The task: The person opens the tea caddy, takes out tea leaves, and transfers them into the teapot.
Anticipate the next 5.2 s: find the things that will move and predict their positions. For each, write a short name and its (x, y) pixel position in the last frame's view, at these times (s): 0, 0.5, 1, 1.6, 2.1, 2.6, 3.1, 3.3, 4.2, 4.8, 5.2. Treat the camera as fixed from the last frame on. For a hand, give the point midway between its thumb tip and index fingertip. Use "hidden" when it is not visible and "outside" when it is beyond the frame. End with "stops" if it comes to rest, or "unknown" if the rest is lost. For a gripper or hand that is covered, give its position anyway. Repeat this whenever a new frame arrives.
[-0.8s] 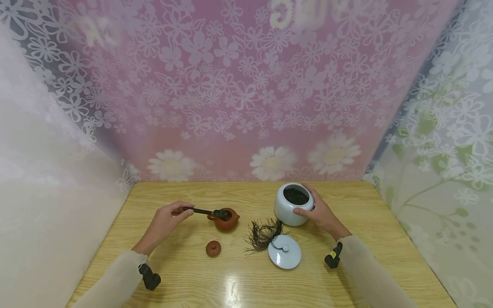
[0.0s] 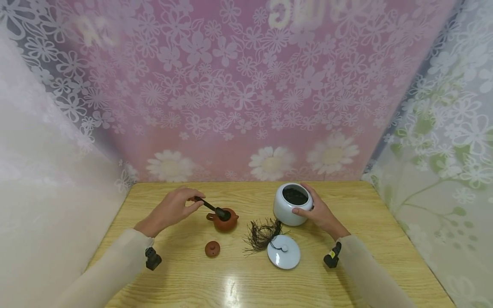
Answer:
dark wooden tea scoop: (210, 206) (209, 201) (236, 196) (269, 189) (280, 190) (286, 192) (286, 195) (285, 195) (278, 191) (265, 186) (241, 184)
left hand: (210, 202) (207, 197) (230, 191) (264, 184) (281, 187) (289, 193) (291, 196) (291, 196) (275, 188) (259, 184) (233, 184)

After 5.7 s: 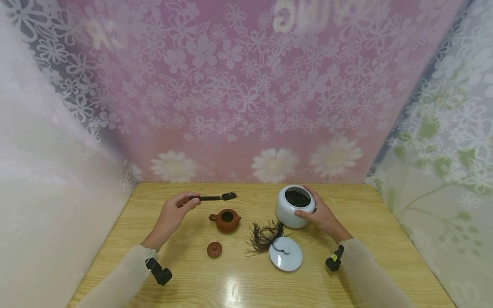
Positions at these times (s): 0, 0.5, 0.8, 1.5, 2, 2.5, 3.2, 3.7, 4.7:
dark wooden tea scoop: (213, 198) (204, 211) (208, 213) (212, 209) (213, 206) (206, 209) (193, 201) (185, 193) (177, 201)
left hand: (206, 196) (198, 208) (201, 209) (210, 204) (211, 200) (200, 207) (187, 202) (180, 195) (175, 205)

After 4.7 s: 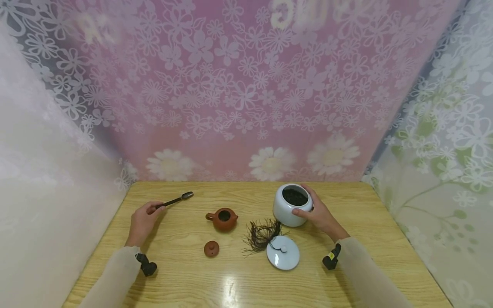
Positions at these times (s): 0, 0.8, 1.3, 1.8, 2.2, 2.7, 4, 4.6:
left hand: (171, 204) (174, 210) (173, 209) (177, 203) (188, 203) (205, 211) (220, 246) (219, 241)
right hand: (303, 196) (303, 196) (304, 194) (297, 186) (277, 187) (253, 195) (232, 217) (232, 216)

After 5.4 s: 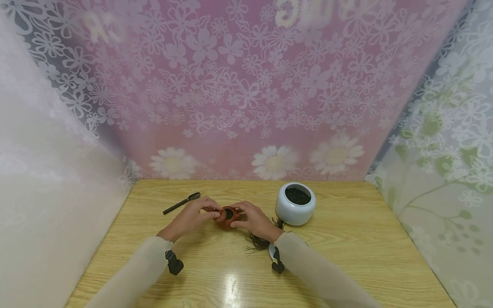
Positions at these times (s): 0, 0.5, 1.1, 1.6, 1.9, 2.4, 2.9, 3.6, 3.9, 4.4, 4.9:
white tea caddy lid with dark tassel: (272, 252) (272, 252) (272, 252) (272, 252) (272, 252) (272, 252) (272, 252) (272, 252) (272, 252) (272, 252) (285, 253)
left hand: (226, 213) (232, 209) (234, 211) (235, 211) (235, 211) (234, 208) (245, 207) (269, 214) (277, 219) (289, 233) (294, 247)
right hand: (235, 215) (235, 215) (235, 215) (235, 215) (235, 215) (240, 206) (252, 189) (287, 175) (302, 176) (314, 187) (310, 194)

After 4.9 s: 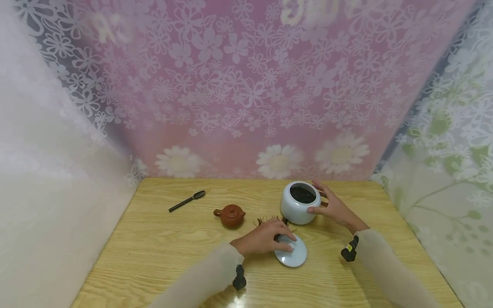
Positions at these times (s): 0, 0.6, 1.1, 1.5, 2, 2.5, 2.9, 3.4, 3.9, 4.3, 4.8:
white tea caddy lid with dark tassel: (290, 250) (290, 249) (292, 240) (286, 208) (287, 192) (293, 187) (299, 186) (303, 189) (304, 191) stops
left hand: (299, 246) (298, 247) (299, 237) (291, 203) (292, 188) (300, 184) (306, 184) (312, 187) stops

